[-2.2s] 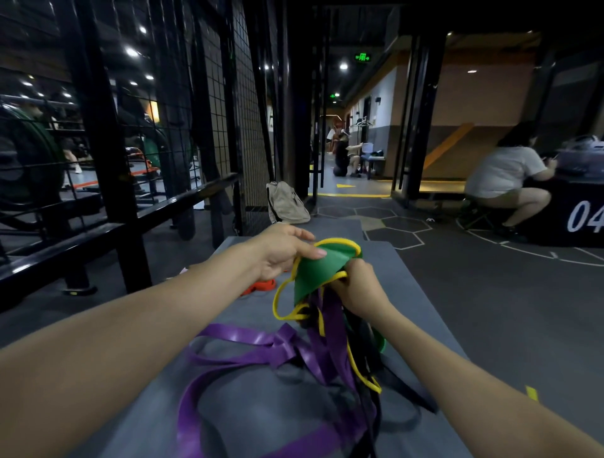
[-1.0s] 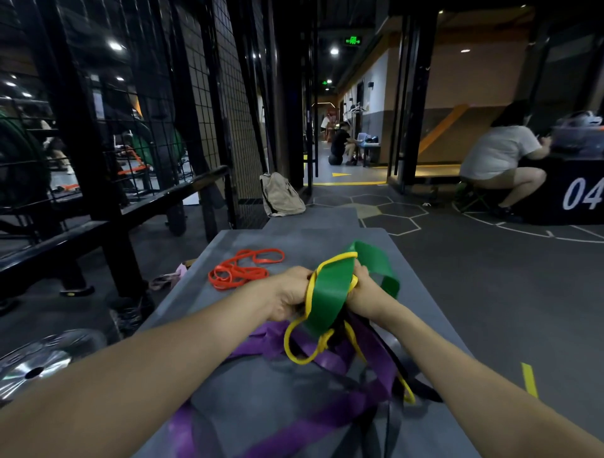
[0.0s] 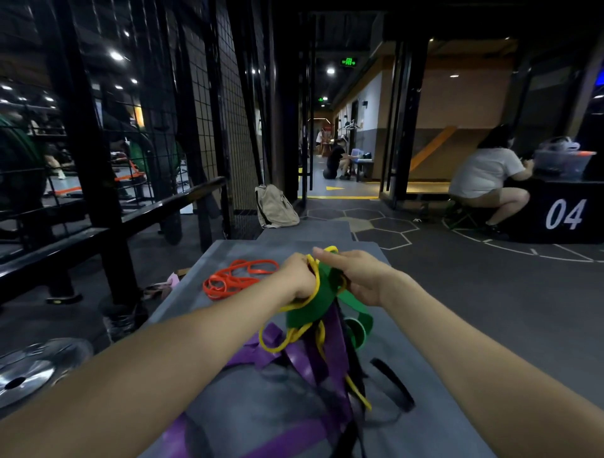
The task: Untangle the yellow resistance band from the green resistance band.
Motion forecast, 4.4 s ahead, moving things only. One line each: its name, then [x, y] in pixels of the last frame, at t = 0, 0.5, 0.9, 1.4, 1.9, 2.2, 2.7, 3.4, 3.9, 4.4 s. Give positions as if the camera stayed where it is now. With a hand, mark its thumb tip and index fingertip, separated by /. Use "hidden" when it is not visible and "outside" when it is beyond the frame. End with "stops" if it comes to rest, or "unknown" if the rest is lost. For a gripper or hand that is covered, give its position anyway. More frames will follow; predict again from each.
yellow resistance band: [297, 316] [319, 305] [323, 320] [318, 258] [297, 273] [314, 255] [318, 275] [313, 269] [297, 299] [321, 318]
green resistance band: [326, 300] [322, 285] [325, 294] [326, 268] [319, 328] [324, 320] [329, 345] [314, 330] [303, 361] [303, 361]
purple resistance band: [293, 364] [288, 358] [286, 358] [277, 324] [263, 315] [278, 309] [312, 294] [259, 277] [270, 294] [284, 272]
black resistance band: [363, 378] [360, 365] [363, 365] [330, 343] [318, 343] [325, 301] [340, 266] [320, 274] [318, 327] [339, 317]
left hand: [311, 280]/[312, 281] [310, 260]/[313, 261] [313, 254]/[319, 253] [298, 183]/[274, 184] [295, 206]/[276, 200] [336, 167]/[323, 162] [331, 305]/[325, 294] [289, 214]/[286, 209] [298, 217]/[297, 206] [295, 285]/[292, 281]
right hand: [309, 255]/[314, 272] [342, 255]/[350, 264] [318, 242]/[334, 251] [338, 256]/[345, 258] [343, 251]/[349, 243] [301, 226]/[310, 225] [322, 206]/[326, 211] [349, 197]/[354, 194] [296, 246]/[308, 234] [331, 199]/[326, 204]

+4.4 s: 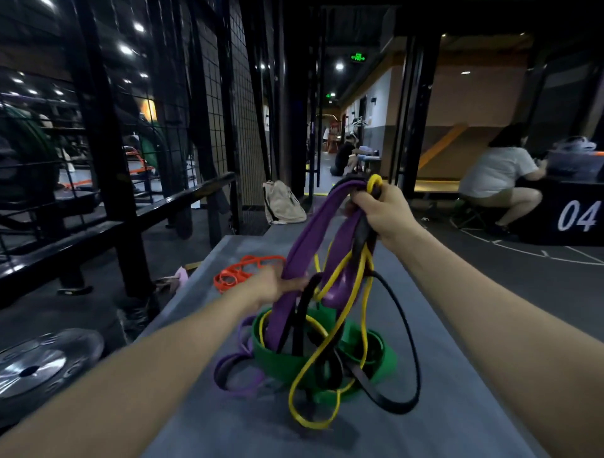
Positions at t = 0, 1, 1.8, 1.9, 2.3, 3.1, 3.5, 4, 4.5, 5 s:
yellow resistance band: [340, 316] [329, 350] [336, 352] [340, 337] [309, 366] [334, 379] [355, 406] [391, 417] [349, 398] [331, 405]
green resistance band: [319, 361] [309, 350] [293, 379] [293, 379] [293, 379] [293, 379] [324, 365] [328, 339] [306, 311] [282, 333]
purple resistance band: [302, 269] [314, 247] [334, 247] [327, 271] [314, 278] [386, 256] [430, 292] [464, 331] [395, 335] [354, 367]
black resistance band: [359, 316] [346, 312] [315, 262] [298, 248] [298, 240] [349, 245] [401, 272] [444, 319] [376, 328] [363, 332]
left hand: [311, 282]/[308, 278] [301, 281]/[302, 275] [283, 277]/[282, 277] [262, 228]/[264, 224] [295, 172]/[309, 175] [306, 327]/[304, 292] [317, 319]/[324, 309] [333, 360]/[335, 350] [290, 287]/[280, 265] [316, 339]/[308, 343]
right hand: [352, 196]/[347, 201] [309, 225]/[316, 222] [351, 194]/[355, 200] [341, 215]/[347, 221] [299, 230]/[305, 218] [395, 178]/[404, 186] [462, 207]/[480, 213] [490, 263]/[504, 273] [398, 280]/[411, 285] [382, 306]/[401, 297]

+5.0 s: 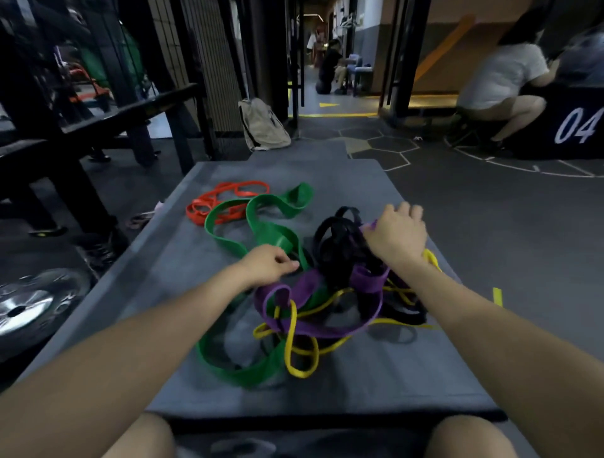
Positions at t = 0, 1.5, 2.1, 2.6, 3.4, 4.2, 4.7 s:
yellow resistance band: [316, 326] [276, 330] [286, 338] [281, 318] [285, 327] [287, 290] [316, 336]
green resistance band: [264, 260] [264, 260] [264, 260] [264, 260] [235, 268] [228, 268] [227, 267]
purple resistance band: [340, 288] [382, 281] [384, 284] [388, 273] [384, 277] stops
black resistance band: [349, 253] [341, 282] [341, 282] [341, 282] [341, 282] [346, 276] [358, 274]
left hand: [298, 263]/[290, 268] [203, 275]/[210, 283] [261, 312]/[254, 304] [235, 285]/[229, 288] [186, 269]/[183, 285] [159, 258]/[168, 264] [154, 269]/[159, 269]
right hand: [371, 224]/[392, 214] [330, 320]/[310, 319] [311, 347]/[319, 314] [307, 320]/[324, 317] [299, 308]/[314, 314] [299, 313]/[318, 308] [308, 335]/[325, 314]

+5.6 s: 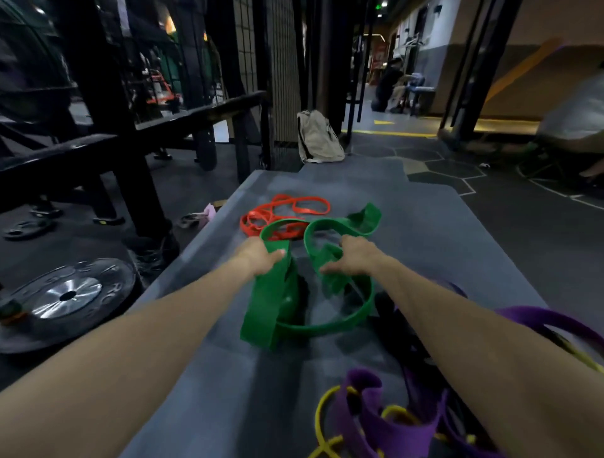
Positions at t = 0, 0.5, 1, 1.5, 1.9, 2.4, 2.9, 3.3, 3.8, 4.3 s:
yellow resistance band: [344, 425] [344, 425] [344, 425] [344, 425] [344, 425] [344, 425] [344, 425] [344, 425] [489, 443] [472, 418]
green resistance band: [307, 274] [324, 264] [426, 188] [420, 233] [436, 234] [472, 270] stops
purple resistance band: [434, 401] [434, 401] [434, 401] [434, 401] [434, 401] [442, 375] [432, 335] [323, 280] [312, 330] [312, 330]
left hand: [289, 250]/[267, 260] [322, 257]/[322, 253] [434, 156]/[416, 140] [404, 215]/[380, 195] [403, 209]/[391, 205] [457, 387]/[414, 345] [392, 350]/[373, 335] [256, 261]/[229, 255] [454, 432]/[415, 368] [374, 393]/[370, 377]
right hand: [318, 269]/[342, 243] [333, 255]/[344, 251] [440, 162]/[436, 162] [434, 229]/[435, 219] [445, 233]/[448, 220] [485, 317]/[486, 305] [506, 351]/[480, 296] [363, 288]/[353, 259] [550, 378]/[558, 371] [525, 399]/[560, 407]

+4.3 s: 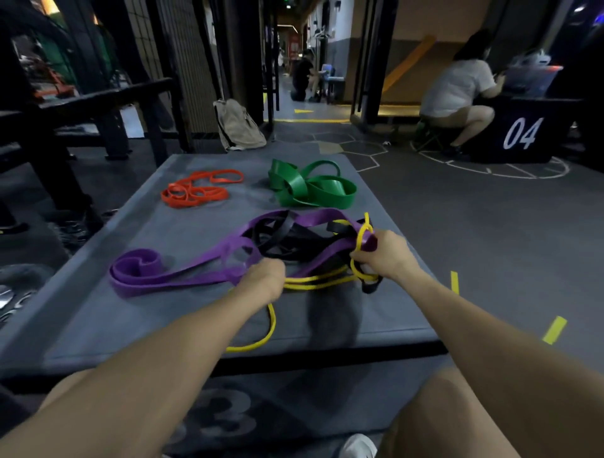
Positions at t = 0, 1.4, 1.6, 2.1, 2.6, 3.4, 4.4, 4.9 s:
yellow resistance band: [330, 279] [89, 179] [71, 128] [102, 73] [153, 147] [180, 240] [216, 247] [200, 243]
purple resistance band: [245, 253] [245, 253] [245, 253] [227, 233] [236, 248] [225, 249] [222, 258] [237, 264]
black resistance band: [302, 241] [302, 241] [302, 241] [268, 232] [274, 249] [258, 265] stops
left hand: [269, 277]/[269, 273] [101, 77]/[108, 94] [23, 24]/[43, 40] [228, 118]/[215, 111] [207, 112]/[207, 122] [210, 200]/[205, 207] [242, 236]/[244, 241] [232, 226]/[230, 231]
right hand: [351, 253]/[368, 253] [172, 209]/[168, 188] [231, 181]/[228, 183] [227, 20]/[214, 8] [246, 162]/[252, 167] [223, 222]/[217, 223] [267, 212]/[259, 219] [250, 215]/[251, 197]

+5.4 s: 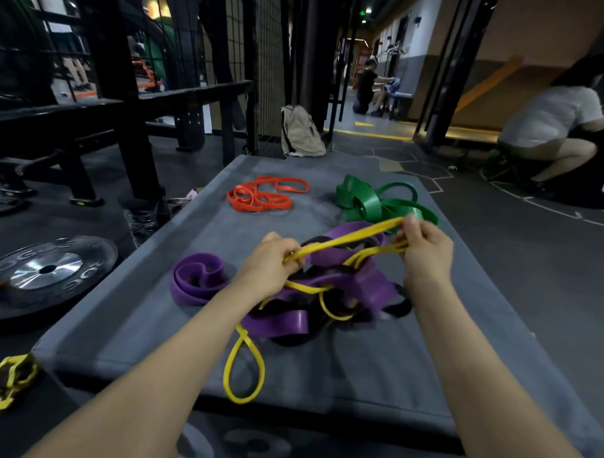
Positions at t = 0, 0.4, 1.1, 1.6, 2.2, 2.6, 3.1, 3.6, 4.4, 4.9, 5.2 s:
yellow resistance band: [311, 279] [307, 300] [334, 284] [354, 268] [326, 289] [366, 288] [385, 288] [395, 294] [392, 290] [386, 288] [385, 290]
purple resistance band: [302, 288] [302, 288] [302, 288] [302, 288] [302, 288] [302, 288] [302, 288] [322, 301] [303, 289] [280, 291] [276, 288]
left hand: [296, 264]/[305, 266] [312, 254]/[313, 256] [312, 252]/[309, 260] [301, 268]/[299, 270] [313, 252]/[317, 246] [299, 248]/[303, 248] [300, 254]/[293, 238] [360, 328]/[341, 287] [280, 264]/[291, 255] [346, 312]/[324, 284] [314, 298]/[322, 272]
right hand: [406, 213]/[396, 227] [323, 250]/[321, 246] [372, 244]/[356, 220] [419, 204]/[409, 213] [338, 237]/[333, 242] [426, 262]/[428, 266] [357, 286]/[381, 307] [365, 273]/[396, 298] [369, 256]/[360, 268] [352, 267]/[340, 256] [346, 261]/[351, 258]

